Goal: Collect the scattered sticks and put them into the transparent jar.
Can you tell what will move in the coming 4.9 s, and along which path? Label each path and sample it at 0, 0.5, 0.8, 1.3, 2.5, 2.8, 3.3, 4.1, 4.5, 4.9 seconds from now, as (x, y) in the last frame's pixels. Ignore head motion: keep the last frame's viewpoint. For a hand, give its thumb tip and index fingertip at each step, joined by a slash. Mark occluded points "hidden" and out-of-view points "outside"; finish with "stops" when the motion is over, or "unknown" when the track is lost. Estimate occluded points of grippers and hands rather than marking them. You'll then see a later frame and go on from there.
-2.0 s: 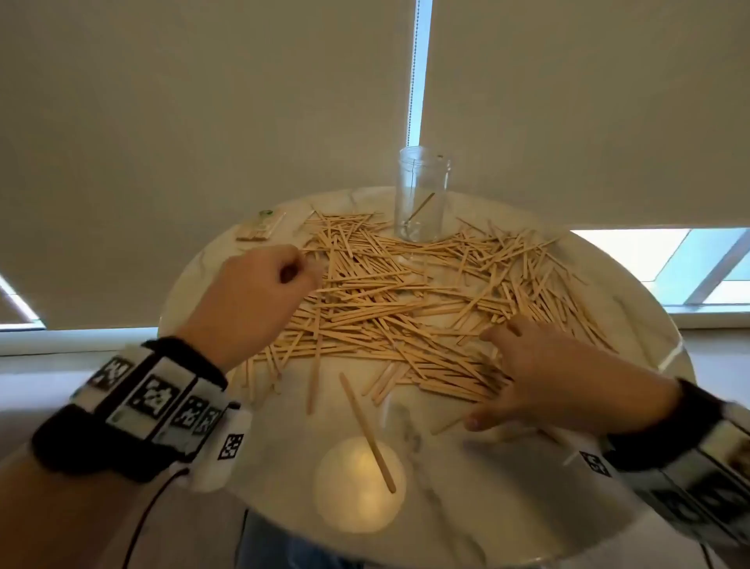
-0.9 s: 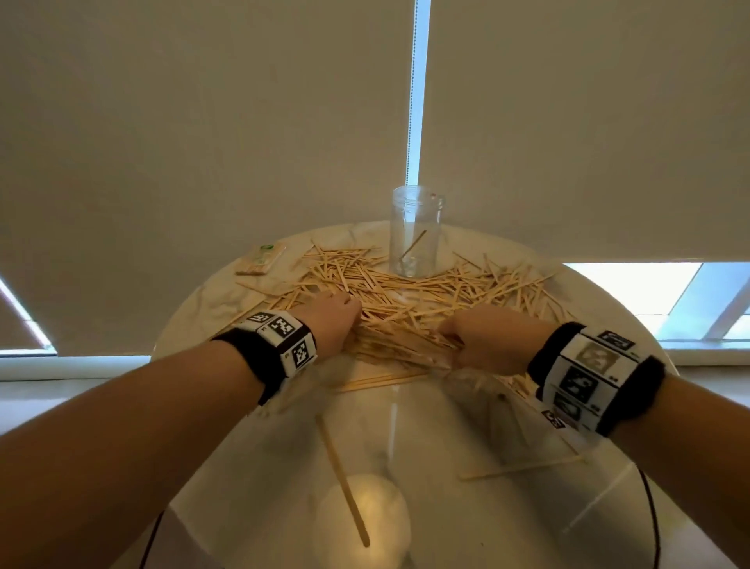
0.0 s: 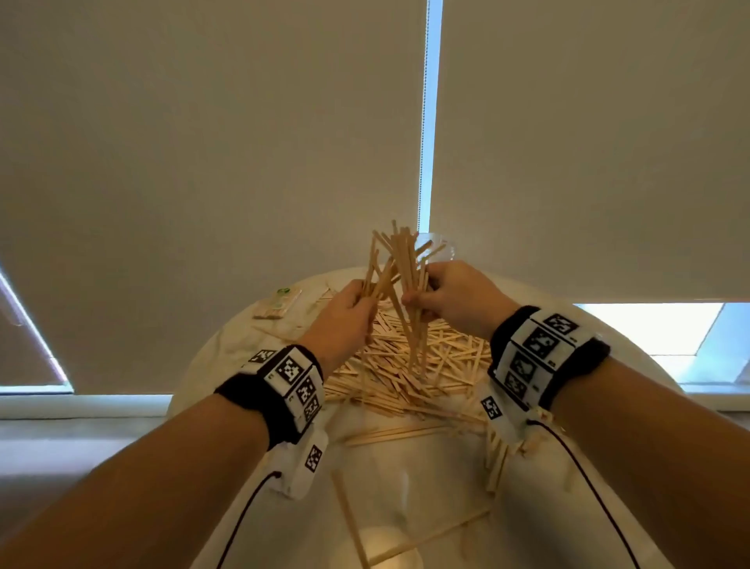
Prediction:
bundle of wooden sticks: (408, 287) (397, 283) (398, 291) (370, 279) (323, 253) (386, 296) (417, 316) (367, 303) (389, 300) (405, 324)
left hand: (371, 296)/(382, 305) (406, 270)/(397, 286) (410, 280)/(405, 295) (378, 280)/(388, 284) (332, 240)/(343, 256) (391, 280)/(413, 303) (441, 312)/(424, 343) (367, 268)/(379, 278) (417, 287)/(428, 302) (393, 266)/(414, 289)
right hand: (401, 296)/(407, 298) (405, 292)/(400, 309) (403, 315)/(397, 324) (375, 341)/(392, 302) (390, 375)/(391, 364) (396, 292)/(407, 286) (414, 248)/(398, 265) (381, 369)/(380, 343) (395, 328)/(381, 329) (406, 351)/(421, 366)

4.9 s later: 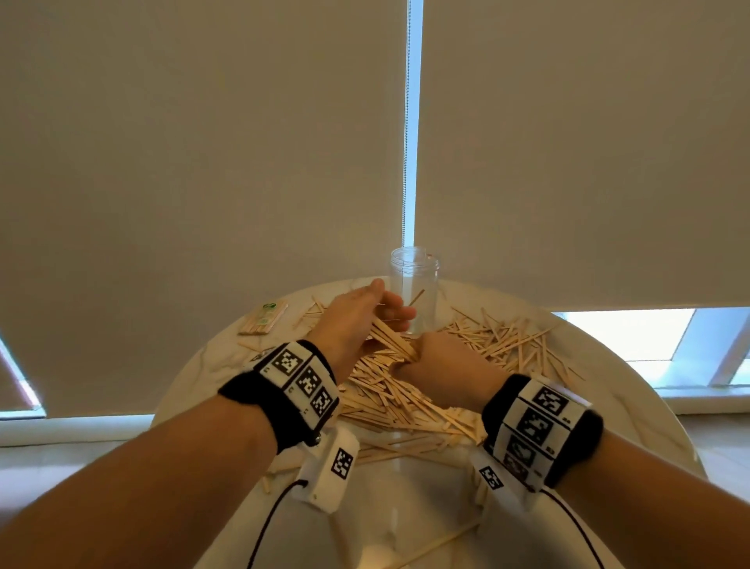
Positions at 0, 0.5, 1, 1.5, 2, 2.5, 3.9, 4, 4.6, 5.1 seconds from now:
bundle of wooden sticks: (393, 338) (405, 337) (435, 245) (406, 271) (412, 282) (412, 304) stops
bundle of wooden sticks: hidden hidden hidden hidden hidden hidden hidden hidden (344, 391) (383, 353)
single wooden stick: (341, 545) (341, 545) (341, 545) (341, 545) (341, 545) (341, 545) (343, 518) (363, 494) (435, 399) hidden
left hand: (380, 281)/(400, 303) (405, 295)/(387, 324) (382, 269)/(384, 276) (427, 288)/(393, 261) (425, 290)/(391, 264) (381, 360)/(365, 357) (345, 438)/(315, 438) (331, 436)/(316, 436) (339, 396)/(333, 412) (386, 346)/(400, 363)
right hand: (394, 365)/(408, 379) (384, 351)/(413, 347) (439, 230)/(466, 253) (404, 279)/(420, 271) (406, 261)/(413, 262) (420, 298)/(432, 304) (354, 531)/(363, 514) (382, 516)/(383, 501) (415, 379)/(417, 381) (384, 353)/(390, 342)

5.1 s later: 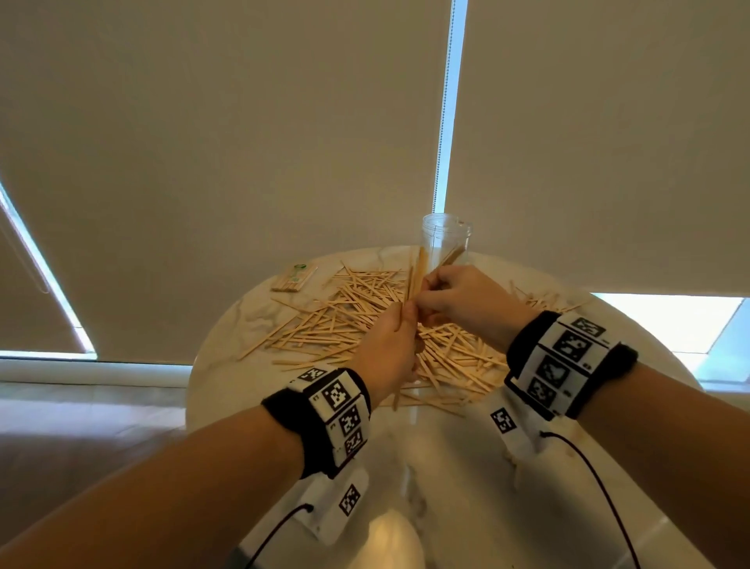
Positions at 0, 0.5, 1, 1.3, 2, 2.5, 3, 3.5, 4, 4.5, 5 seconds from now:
bundle of wooden sticks: (411, 307) (370, 304) (345, 317) (355, 314) (409, 289) (360, 278) (400, 294) (431, 299) (409, 299) (381, 280) (369, 268)
left hand: (415, 300)/(427, 318) (384, 285)/(389, 307) (351, 293)/(361, 308) (363, 299)/(375, 316) (422, 250)/(404, 284) (367, 257)/(376, 272) (415, 269)/(434, 275) (468, 283)/(453, 304) (428, 260)/(435, 278) (390, 238)/(399, 249) (372, 226)/(382, 250)
right hand: (412, 307)/(418, 298) (399, 273)/(402, 292) (408, 344)/(419, 343) (426, 330)/(433, 335) (418, 303)/(416, 310) (393, 325)/(395, 340) (407, 241)/(391, 271) (417, 217)/(407, 238) (414, 214)/(424, 210) (399, 326)/(400, 340) (387, 360)/(386, 358)

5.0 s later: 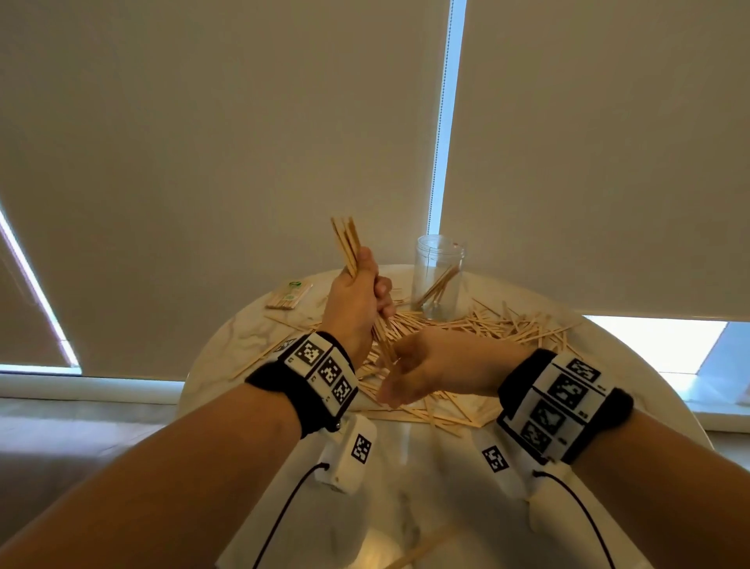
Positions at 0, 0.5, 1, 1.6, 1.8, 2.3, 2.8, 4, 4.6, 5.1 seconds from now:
bundle of wooden sticks: (366, 291) (412, 314) (419, 333) (423, 317) (423, 321) (427, 308) (431, 297) (443, 275) (436, 286) (436, 286)
left hand: (369, 250)/(378, 273) (436, 331)/(420, 347) (457, 359)/(435, 332) (389, 259)/(394, 297) (400, 268)/(417, 304) (414, 253)/(418, 297) (422, 268)/(422, 301) (439, 280)/(416, 241) (428, 331)/(417, 336) (439, 550)/(431, 528)
right hand: (382, 384)/(381, 381) (437, 224)/(433, 231) (407, 301)/(429, 330) (476, 284)/(487, 307) (449, 287)/(461, 323) (451, 285)/(461, 318) (438, 274)/(463, 313) (433, 248)/(441, 245) (440, 281)/(444, 289) (488, 447)/(533, 447)

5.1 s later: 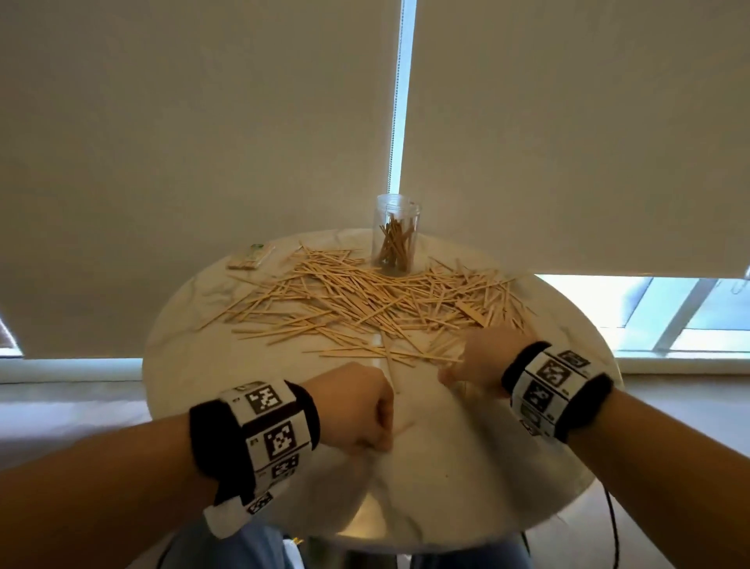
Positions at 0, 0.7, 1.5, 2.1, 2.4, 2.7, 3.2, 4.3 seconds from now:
bundle of wooden sticks: hidden hidden (385, 324) (374, 280) (371, 271) (334, 272) (300, 282) (315, 282)
left hand: (393, 445)/(387, 432) (385, 338)/(381, 360) (382, 308)/(392, 322) (376, 267)/(387, 294) (374, 257)/(373, 288) (336, 259)/(350, 281) (302, 261)/(318, 282) (335, 263)/(327, 289)
right hand: (436, 368)/(475, 369) (456, 371)/(465, 374) (382, 330)/(384, 340) (392, 276)/(394, 286) (374, 294)/(366, 290) (361, 284)/(362, 283) (334, 337)/(368, 322) (381, 288)/(383, 294)

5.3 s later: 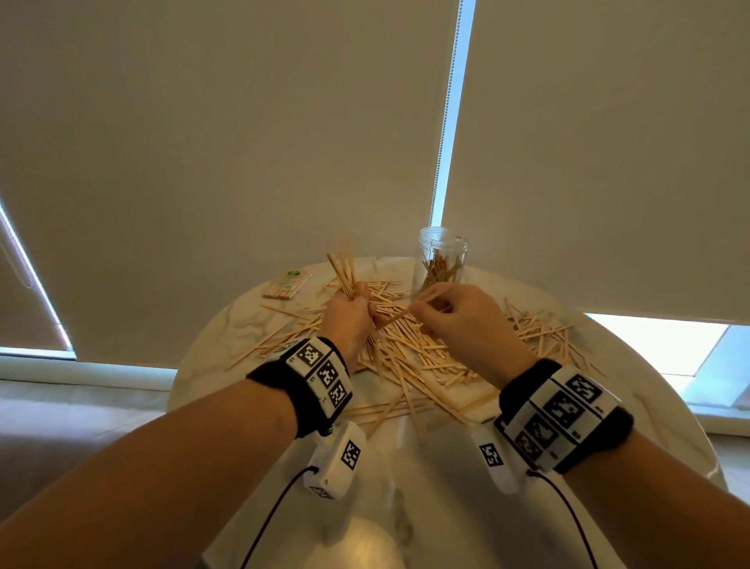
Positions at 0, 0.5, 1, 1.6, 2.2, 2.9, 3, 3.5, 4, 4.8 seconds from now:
bundle of wooden sticks: (355, 299) (399, 309) (418, 320) (390, 291) (411, 298) (421, 326) (416, 310) (468, 221) (439, 250) (440, 270)
left hand: (361, 281)/(373, 296) (418, 288)/(421, 313) (438, 316)/(436, 331) (398, 273)/(406, 284) (419, 248)/(400, 263) (420, 287)/(398, 327) (407, 282)/(392, 317) (431, 240)/(406, 233) (452, 261)/(421, 228) (453, 266)/(425, 231)
right hand: (413, 297)/(408, 311) (431, 247)/(430, 250) (413, 263)/(404, 281) (387, 348)/(396, 342) (411, 314)/(423, 344) (406, 335)/(426, 343) (407, 314)/(428, 334) (470, 214)/(496, 231) (435, 231)/(451, 230) (441, 244)/(441, 240)

